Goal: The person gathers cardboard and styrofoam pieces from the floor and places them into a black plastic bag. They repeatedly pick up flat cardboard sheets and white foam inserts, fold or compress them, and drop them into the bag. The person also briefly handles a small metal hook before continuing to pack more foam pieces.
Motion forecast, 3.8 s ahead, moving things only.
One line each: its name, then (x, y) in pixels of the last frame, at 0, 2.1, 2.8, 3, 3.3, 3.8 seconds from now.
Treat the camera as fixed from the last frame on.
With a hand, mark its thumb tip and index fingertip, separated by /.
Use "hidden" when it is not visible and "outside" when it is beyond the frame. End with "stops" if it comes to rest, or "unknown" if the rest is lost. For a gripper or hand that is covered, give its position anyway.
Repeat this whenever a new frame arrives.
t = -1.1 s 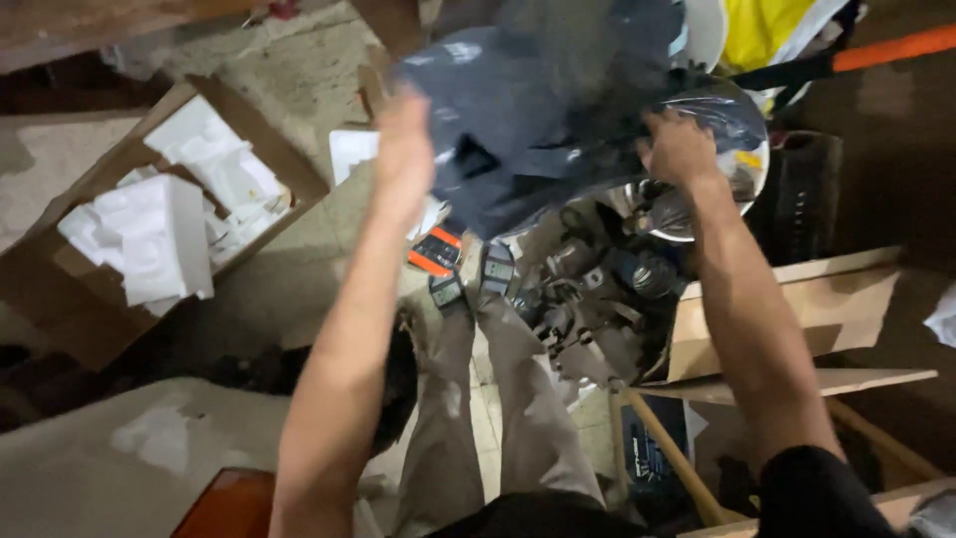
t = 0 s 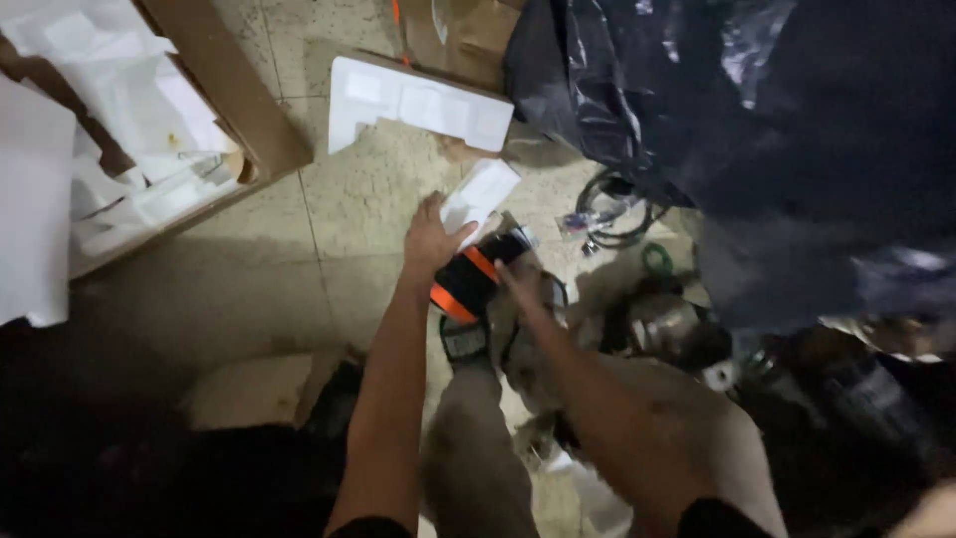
black plastic garbage bag: (762, 134) (762, 134) (762, 134) (762, 134) (762, 134) (788, 86)
black and orange cardboard packaging: (475, 276) (526, 265) outside outside outside outside
narrow white foam piece: (480, 199) (494, 226) (550, 518) (684, 522) (779, 535) (759, 473)
flat white foam insert: (415, 105) (406, 99) outside outside outside (754, 466)
left hand: (475, 226)/(433, 193) (407, 145)/(371, 81) (705, 488)/(594, 329) outside/(797, 460) outside/(947, 461) (694, 203)/(684, 174)
right hand: (493, 255)/(523, 262) (538, 186)/(530, 198) (684, 451)/(649, 363) (779, 512)/(723, 450) outside/(793, 492) (829, 460)/(757, 451)

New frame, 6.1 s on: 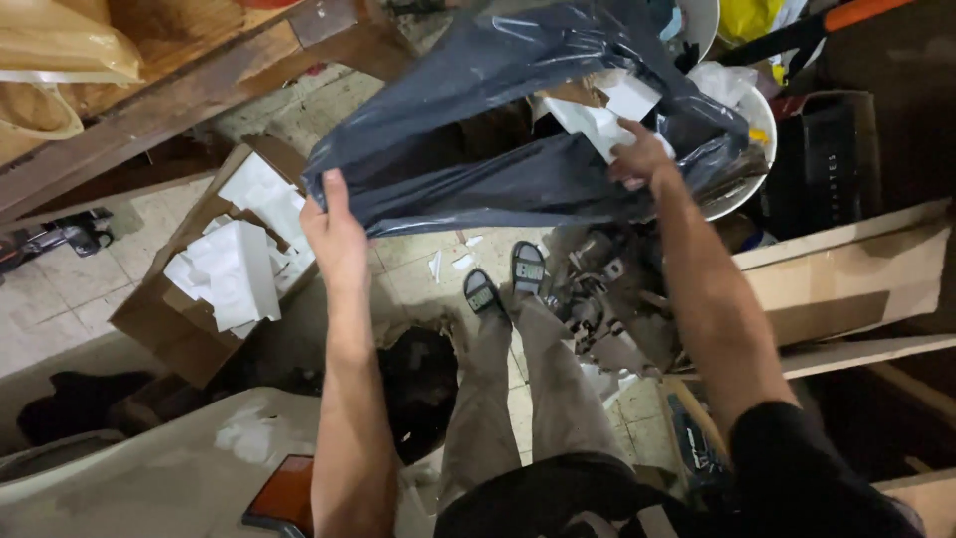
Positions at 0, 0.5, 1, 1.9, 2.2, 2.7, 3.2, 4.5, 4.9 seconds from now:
black plastic garbage bag: (523, 120) (518, 132) (644, 63) (597, 80) (597, 80) (597, 80) (597, 80) (597, 80) (584, 75)
crumpled brown cardboard: (412, 127) (412, 127) (412, 127) (412, 127) (414, 134) (415, 141) (409, 164) (632, 221) (678, 236)
left hand: (326, 162)/(349, 172) (344, 168)/(356, 190) (448, 124)/(443, 113) (439, 197)/(428, 199) (438, 165)/(417, 171) (421, 142)/(412, 149) (412, 170)/(414, 179) (525, 194)/(484, 169) (535, 197)/(522, 188)
right hand: (603, 147)/(612, 124) (748, 51)/(747, 39) (727, 156)/(697, 147) (431, 147)/(433, 137) (427, 112)/(435, 90) (425, 125)/(441, 92) (448, 157)/(447, 142) (644, 218)/(668, 197) (683, 224)/(696, 221)

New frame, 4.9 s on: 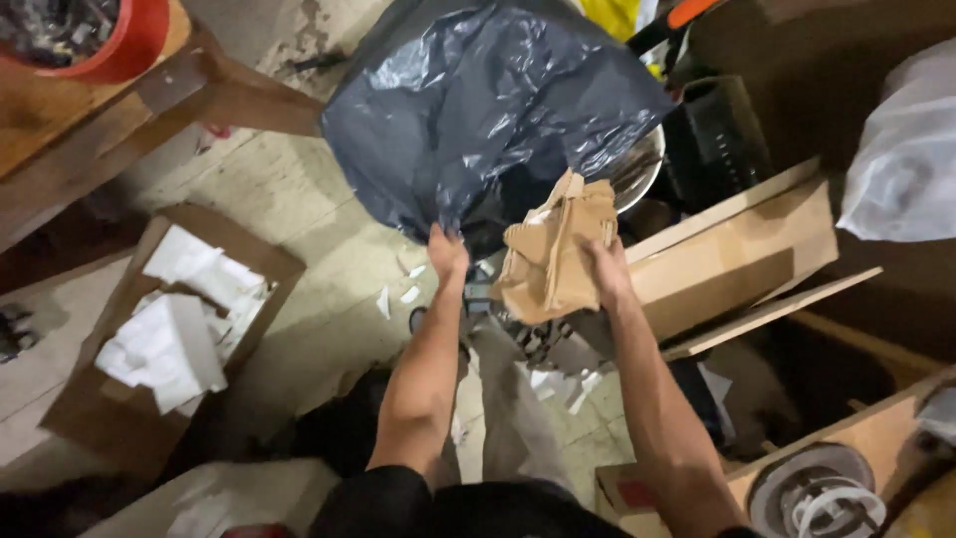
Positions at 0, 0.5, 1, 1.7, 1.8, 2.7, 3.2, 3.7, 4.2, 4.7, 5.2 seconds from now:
black plastic garbage bag: (485, 112) (493, 117) (433, 129) (455, 137) stops
crumpled brown cardboard: (556, 251) (479, 156) (408, 117) stops
large white foam block: (176, 351) (176, 351) (176, 351) (176, 351) (176, 351) (224, 366) (274, 263) (380, 326) (362, 310) (387, 313) (417, 327)
left hand: (453, 231)/(441, 225) (380, 156)/(383, 153) (282, 99)/(288, 85) (369, 322)/(373, 316) (388, 343)/(387, 339) (229, 362)/(223, 368) (291, 325)/(291, 322) (345, 361)/(342, 329) (401, 321)/(389, 307) (401, 357)/(387, 359) (405, 366)/(394, 341)
right hand: (578, 237)/(594, 232) (499, 122)/(480, 128) (467, 185)/(450, 153) (412, 328)/(414, 317) (404, 349)/(401, 332) (355, 265)/(358, 262) (307, 295)/(247, 282) (390, 332)/(393, 297) (360, 301)/(388, 284) (430, 223)/(462, 230) (453, 232)/(486, 243)

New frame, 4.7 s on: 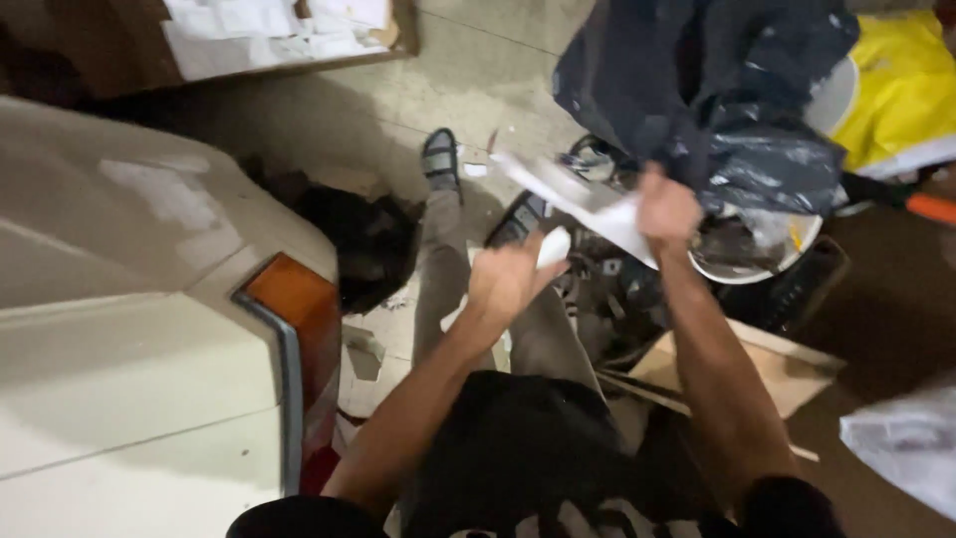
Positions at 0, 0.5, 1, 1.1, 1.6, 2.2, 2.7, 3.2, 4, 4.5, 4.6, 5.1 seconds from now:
black plastic garbage bag: (702, 97) (702, 97) (702, 97) (702, 97) (702, 97) (702, 97) (702, 97) (741, 107) (689, 87) (817, 116) (730, 113) (730, 113)
large white foam block: (583, 209) (605, 245) (609, 315) (610, 309) (637, 275) (747, 296) (778, 312) (742, 245) (841, 72) (841, 72) hidden hidden
left hand: (566, 255)/(533, 239) (554, 262)/(565, 235) (584, 322)/(575, 301) (584, 316)/(568, 297) (592, 254)/(584, 225) (686, 273)/(727, 237) (648, 202)/(680, 184) (699, 134)/(687, 106) outside/(730, 6) (743, 104)/(751, 66) (684, 70)/(695, 47) (439, 106)/(416, 90)
right hand: (645, 160)/(650, 187) (645, 183)/(643, 210) (640, 252)/(636, 271) (655, 265)/(650, 279) (673, 254)/(673, 238) (654, 276)/(692, 249) (726, 296)/(723, 312) (688, 199)/(688, 192) (687, 105)/(697, 92) (822, 201)/(840, 198) (697, 198)/(683, 195) (553, 54)/(557, 29)

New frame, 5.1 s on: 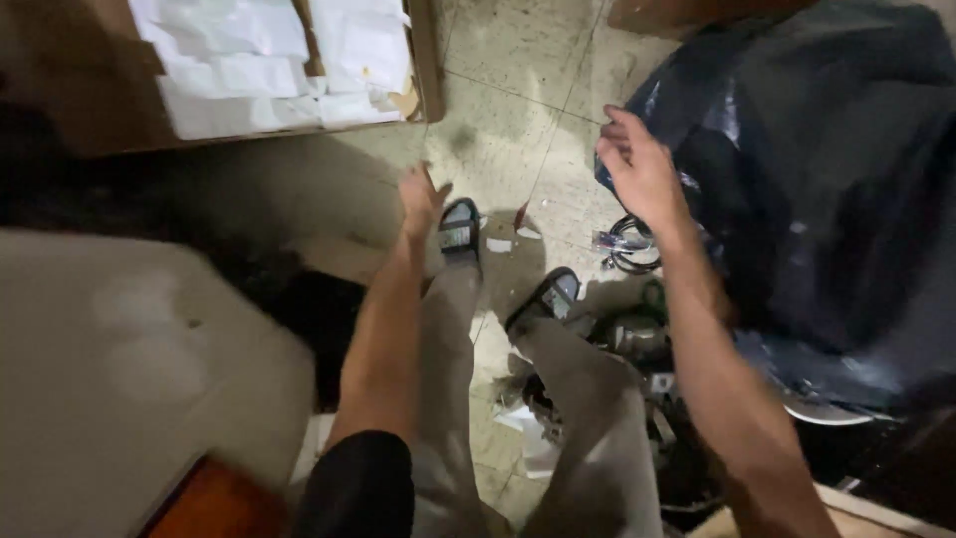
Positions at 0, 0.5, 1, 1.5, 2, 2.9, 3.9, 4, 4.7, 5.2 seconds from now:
open cardboard box of foam inserts: (246, 67) (307, 126) (419, 132) (415, 112) stops
small metal wire hook: hidden hidden hidden hidden (553, 204) (915, 506) outside outside outside outside
left hand: (449, 180)/(423, 161) (487, 170)/(483, 147) (548, 207)/(547, 197) (555, 197)/(549, 185) (547, 200)/(555, 205) (797, 414)/(819, 413) (908, 439)/(939, 471) (925, 450)/(954, 474) (913, 499)/(899, 445) outside
right hand: (601, 143)/(607, 110) (542, 181)/(543, 160) (609, 217)/(610, 202) (604, 235)/(606, 222) (603, 269)/(600, 252) outside/(938, 430) outside outside outside (949, 447)/(895, 394)

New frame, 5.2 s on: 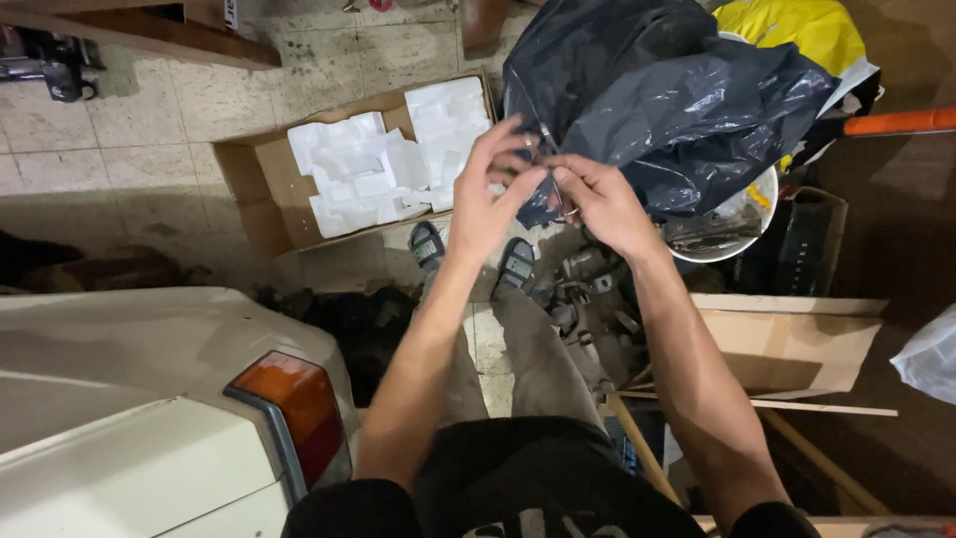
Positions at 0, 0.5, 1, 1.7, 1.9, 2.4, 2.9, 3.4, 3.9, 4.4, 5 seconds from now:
black plastic garbage bag: (657, 105) (657, 105) (657, 105) (657, 105) (657, 105) (657, 105) (657, 105) (616, 147) (629, 135) (648, 149) (648, 149)
small metal wire hook: (550, 172) (545, 169) (570, 139) (565, 123) (575, 126) (582, 119) (579, 166) (655, 262) hidden hidden hidden
left hand: (540, 170)/(520, 127) (545, 143)/(544, 109) (560, 135)/(563, 97) (558, 60)/(562, 52) (554, 56)/(568, 54) (569, 79)/(578, 55) (577, 124)/(580, 111) (546, 177)/(531, 165) (584, 118)/(570, 135) (455, 247)/(442, 245) (412, 186)/(396, 185)
right hand: (558, 170)/(539, 161) (558, 182)/(536, 184) (566, 173)/(578, 188) (564, 172)/(559, 173) (589, 156)/(548, 161) (578, 162)/(564, 200) (573, 185)/(561, 172) (650, 263)/(644, 260) (629, 147)/(631, 141) (498, 291)/(497, 295) (491, 206)/(492, 203)

